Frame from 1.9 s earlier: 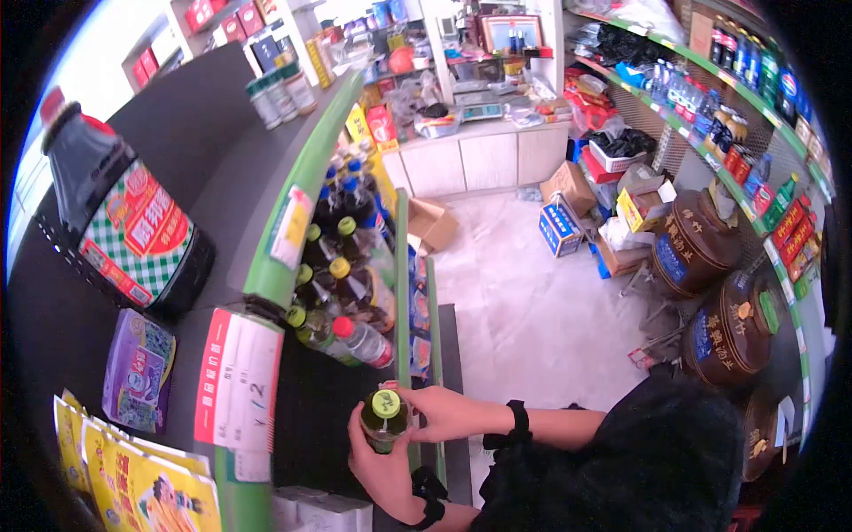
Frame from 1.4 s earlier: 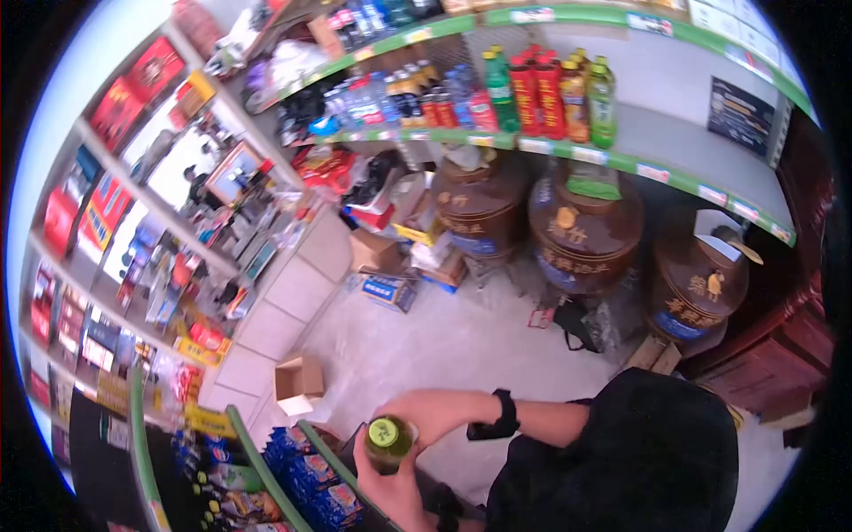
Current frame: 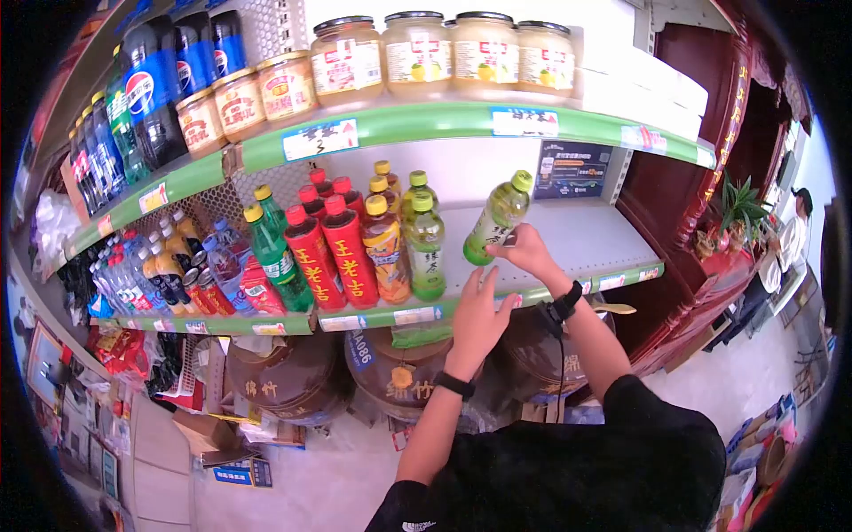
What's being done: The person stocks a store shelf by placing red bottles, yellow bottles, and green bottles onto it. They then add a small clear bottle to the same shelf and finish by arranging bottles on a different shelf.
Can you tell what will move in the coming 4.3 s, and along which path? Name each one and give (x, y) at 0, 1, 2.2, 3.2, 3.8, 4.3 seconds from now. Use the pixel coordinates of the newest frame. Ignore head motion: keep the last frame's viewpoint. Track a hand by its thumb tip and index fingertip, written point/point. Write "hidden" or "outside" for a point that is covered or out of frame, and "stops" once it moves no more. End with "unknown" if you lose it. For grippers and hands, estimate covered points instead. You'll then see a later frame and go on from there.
green tea bottle: (498, 219) (418, 184) (448, 186) (415, 182) stops
left hand: (511, 296)/(493, 267) (481, 260)/(467, 235) (485, 268)/(476, 249) (497, 343)/(495, 328) outside outside
right hand: (490, 249)/(492, 234) (434, 231)/(424, 219) (440, 219)/(435, 213) (468, 218)/(459, 203) (474, 452)/(462, 446) (481, 502)/(470, 499)

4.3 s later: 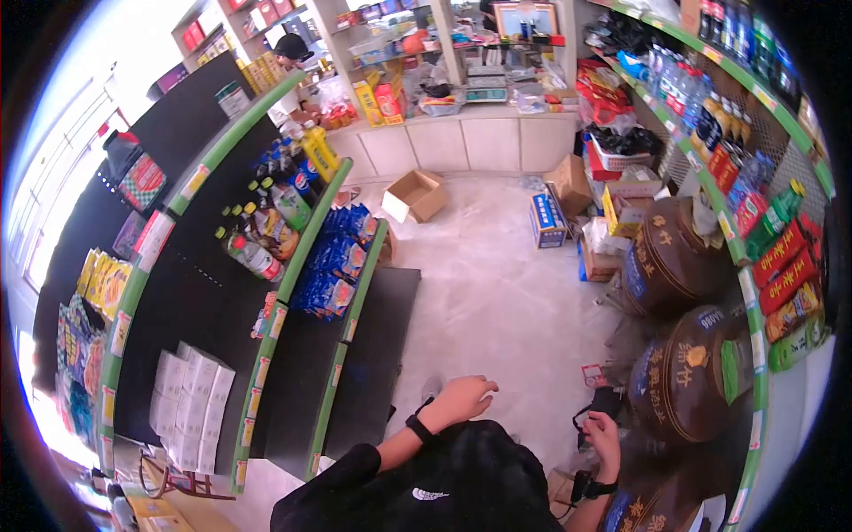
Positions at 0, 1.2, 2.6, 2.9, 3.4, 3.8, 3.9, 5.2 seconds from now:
green tea bottle: hidden (231, 242) hidden (449, 361) (617, 433) (733, 439) (777, 428) (809, 371)
left hand: (491, 397)/(495, 389) (234, 240)/(223, 239) unknown
right hand: (586, 423)/(588, 414) (253, 286)/(249, 272) unknown

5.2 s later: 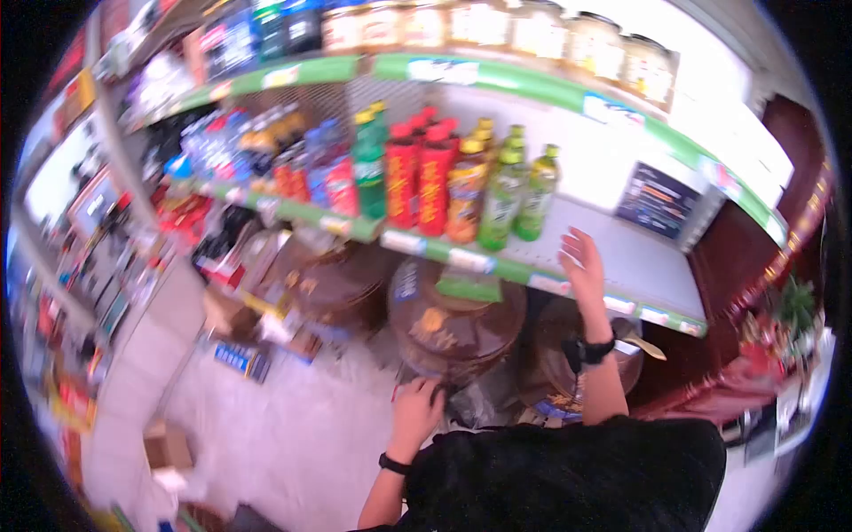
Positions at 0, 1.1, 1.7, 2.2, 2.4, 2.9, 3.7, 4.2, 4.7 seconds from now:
small clear water bottle with red cap: hidden hidden hidden outside outside (516, 511) (574, 240) (538, 217) (535, 216)
right hand: (557, 257)/(570, 230) outside unknown

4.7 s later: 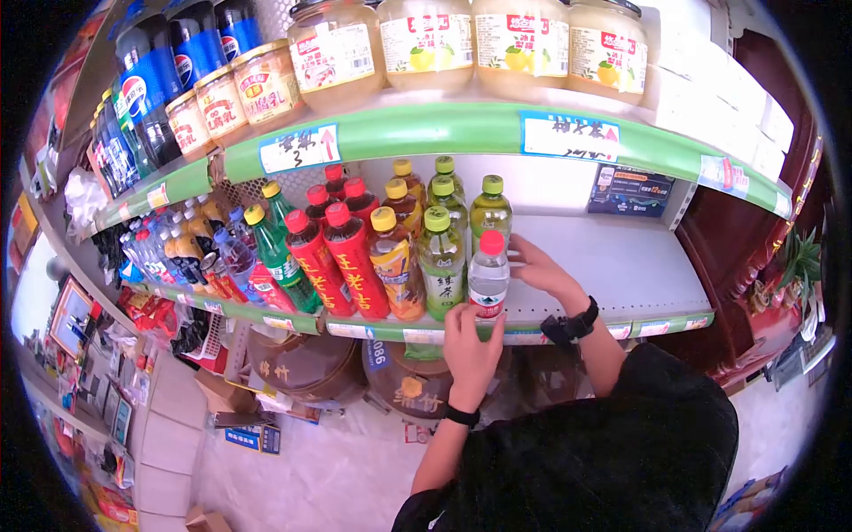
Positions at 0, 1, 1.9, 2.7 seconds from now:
left hand: (498, 318)/(480, 310) (465, 407)/(453, 399) outside unknown
right hand: (503, 271)/(499, 235) (538, 289)/(528, 252) (544, 492)/(535, 485) outside

